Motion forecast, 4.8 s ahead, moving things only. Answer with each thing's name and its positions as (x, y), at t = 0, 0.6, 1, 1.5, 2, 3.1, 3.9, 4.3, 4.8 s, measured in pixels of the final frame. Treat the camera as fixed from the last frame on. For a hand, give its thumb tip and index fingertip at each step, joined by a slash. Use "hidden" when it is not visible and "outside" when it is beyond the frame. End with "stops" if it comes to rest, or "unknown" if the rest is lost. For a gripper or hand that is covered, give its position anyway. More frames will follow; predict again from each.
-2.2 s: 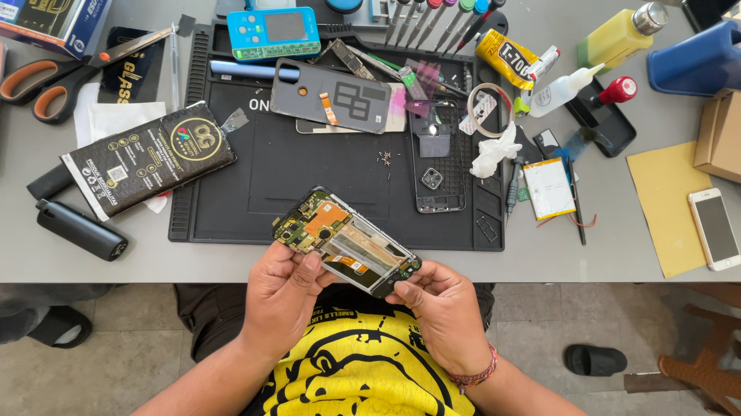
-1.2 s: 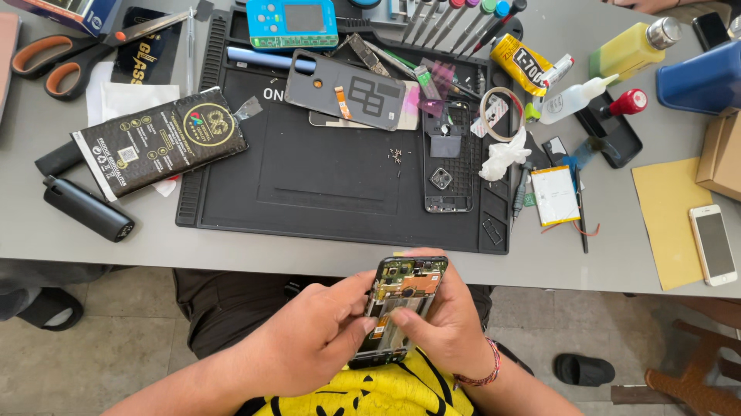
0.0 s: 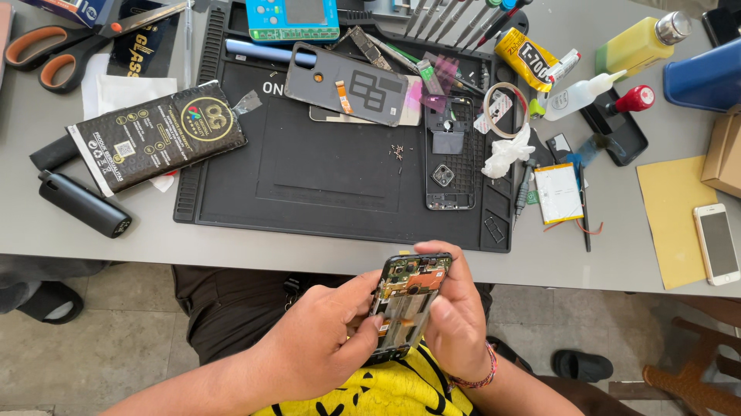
left hand: (377, 326)/(403, 299) (385, 323)/(412, 297) (383, 321)/(413, 293) (389, 319)/(413, 291) (390, 314)/(407, 291) (386, 317)/(398, 316) (385, 310)/(385, 316) (384, 298)/(413, 289) (390, 302)/(401, 313)
right hand: (436, 305)/(419, 256) (408, 299)/(422, 262) (407, 299)/(436, 249) (405, 300)/(436, 251) (412, 302)/(437, 249) (406, 313)/(437, 258) (401, 304)/(430, 250) (424, 289)/(430, 237) (410, 290)/(415, 249)

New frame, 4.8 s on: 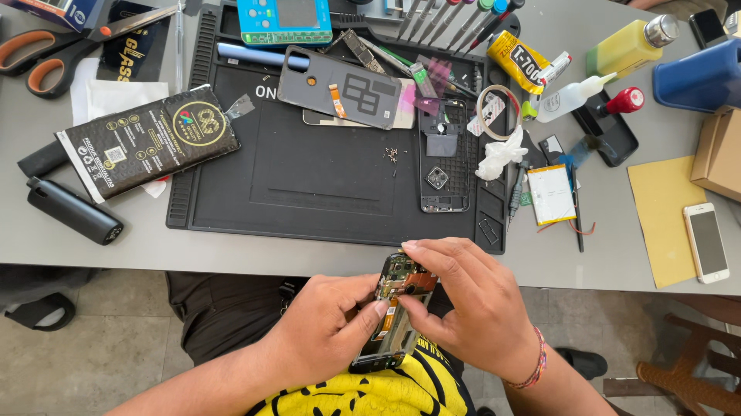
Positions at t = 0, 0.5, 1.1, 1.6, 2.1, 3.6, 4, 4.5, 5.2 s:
opened black smartphone with exposed circuit board: (394, 310) (392, 312) (391, 308) (384, 293) (384, 293) (388, 296) (389, 298) (383, 294) (385, 293)
left hand: (385, 307)/(396, 318) (384, 308)/(406, 307) (382, 308)/(375, 319) (370, 302)/(366, 310) (367, 303)/(374, 302) (369, 305)/(376, 302) (371, 308)/(367, 315) stops
right hand: (404, 295)/(409, 254) (398, 294)/(407, 256) (397, 297)/(408, 252) (405, 299)/(410, 287) (399, 302)/(401, 290) (401, 297)/(406, 294) (406, 293)/(406, 295) (402, 303)/(409, 305) (396, 296)/(403, 296)

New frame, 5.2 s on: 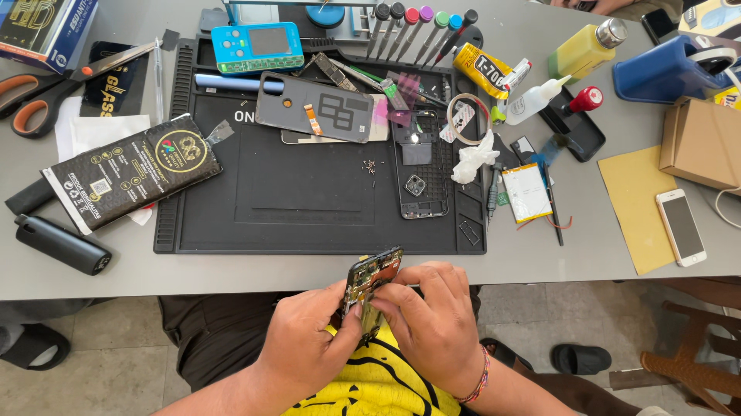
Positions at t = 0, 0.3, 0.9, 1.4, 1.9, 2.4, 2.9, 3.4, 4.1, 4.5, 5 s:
opened black smartphone with exposed circuit board: (368, 298) (370, 298) (363, 295) (358, 290) (357, 291) (350, 290) (353, 277) (341, 278) (347, 286) (349, 285) (352, 283)
white and yellow phone battery: (527, 192) (527, 192) (527, 192) (527, 192) (527, 192) (527, 192) (527, 192) (527, 192) (562, 187) (579, 184) (563, 221)
left hand: (353, 312)/(353, 316) (356, 313)/(350, 323) (348, 308)/(353, 309) (347, 301)/(348, 306) (350, 301)/(356, 305) (340, 295)/(353, 279) (350, 290)/(354, 266) (323, 285)/(337, 265) (332, 290)/(346, 268) (333, 288)/(346, 264) (338, 292)/(352, 270)
right hand: (378, 301)/(385, 300) (380, 301)/(388, 308) (380, 314)/(381, 322) (369, 328)/(383, 310) (370, 330)/(384, 294) (380, 350)/(376, 291) (383, 361)/(388, 321) (404, 318)/(387, 314) (544, 203)/(544, 184) (579, 184)/(583, 174) (537, 221)/(537, 243)

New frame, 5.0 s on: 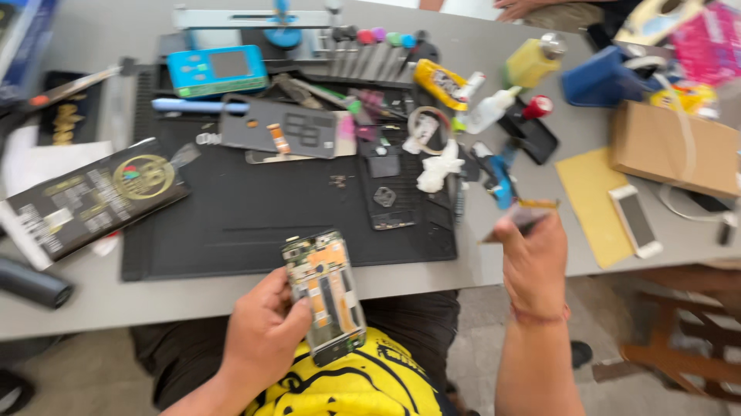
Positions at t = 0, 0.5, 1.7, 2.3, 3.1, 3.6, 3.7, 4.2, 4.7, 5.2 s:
opened black smartphone with exposed circuit board: (324, 296) (322, 305) (325, 301) (326, 302) (326, 305) (323, 306) (326, 309) (338, 319) stops
white and yellow phone battery: (521, 220) (350, 321) (331, 320) (332, 318) (332, 320) (328, 321) (332, 325) (340, 334) stops
left hand: (309, 306)/(323, 283) (307, 311)/(324, 295) (319, 315)/(328, 289) (313, 319)/(326, 290) (313, 324)/(326, 297) (325, 315)/(324, 294) (327, 314)/(329, 294) (337, 328)/(341, 309) (338, 331)/(339, 315) (336, 323)/(334, 311)
right hand: (497, 221)/(500, 242) (362, 334)/(354, 312) (343, 335)/(360, 287) (350, 341)/(354, 293) (338, 358)/(346, 295) (336, 351)/(340, 298) (357, 335)/(355, 293) (351, 319)/(350, 302) (366, 296)/(359, 304) (374, 297)/(354, 293)

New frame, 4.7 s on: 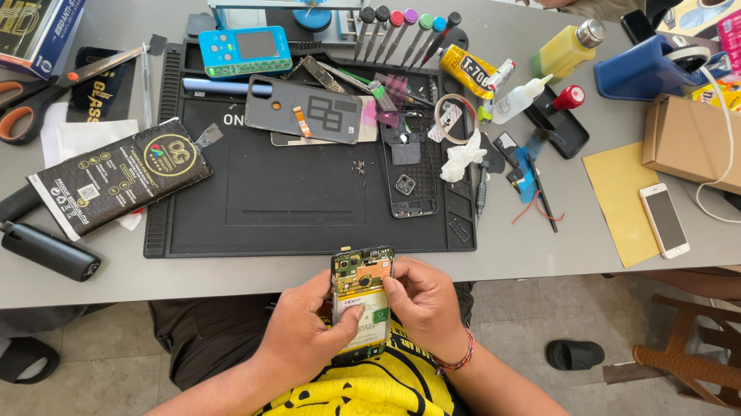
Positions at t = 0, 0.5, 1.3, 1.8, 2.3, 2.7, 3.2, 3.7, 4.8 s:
opened black smartphone with exposed circuit board: (360, 306) (358, 302) (345, 310) (338, 317) (345, 324) (342, 326) (330, 323) (331, 312) (331, 310)
left hand: (357, 316)/(359, 301) (356, 309)/(353, 297) (327, 310)/(367, 258) (343, 324)/(348, 303) (346, 315)/(329, 263) (342, 310)/(341, 278) (330, 301)/(329, 284) (312, 294)/(315, 262) (345, 332)/(352, 310)
right hand: (387, 284)/(379, 292) (395, 285)/(374, 280) (368, 323)/(346, 317) (396, 341)/(365, 309) (369, 336)/(364, 329) (363, 344)/(366, 348) (354, 341)/(349, 332) (351, 336)/(343, 316) (352, 337)/(348, 305)

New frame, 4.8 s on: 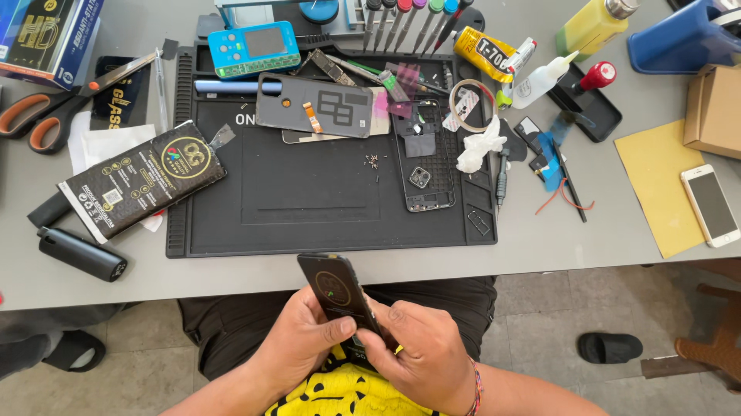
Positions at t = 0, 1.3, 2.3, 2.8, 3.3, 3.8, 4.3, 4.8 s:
opened black smartphone with exposed circuit board: (344, 306) (347, 322) stops
left hand: (357, 328)/(366, 306) (358, 339)/(364, 329) (361, 342)/(367, 335) (362, 340)/(369, 327) (363, 338)/(368, 328) (366, 336)/(371, 324) (363, 340)/(370, 330) (363, 336)/(363, 327)
right hand: (366, 334)/(360, 301) (368, 333)/(385, 317) (370, 339)/(384, 315) (369, 334)/(383, 313) (369, 337)/(387, 314) (372, 334)/(391, 312) (371, 338)/(386, 312) (389, 318)/(401, 308)

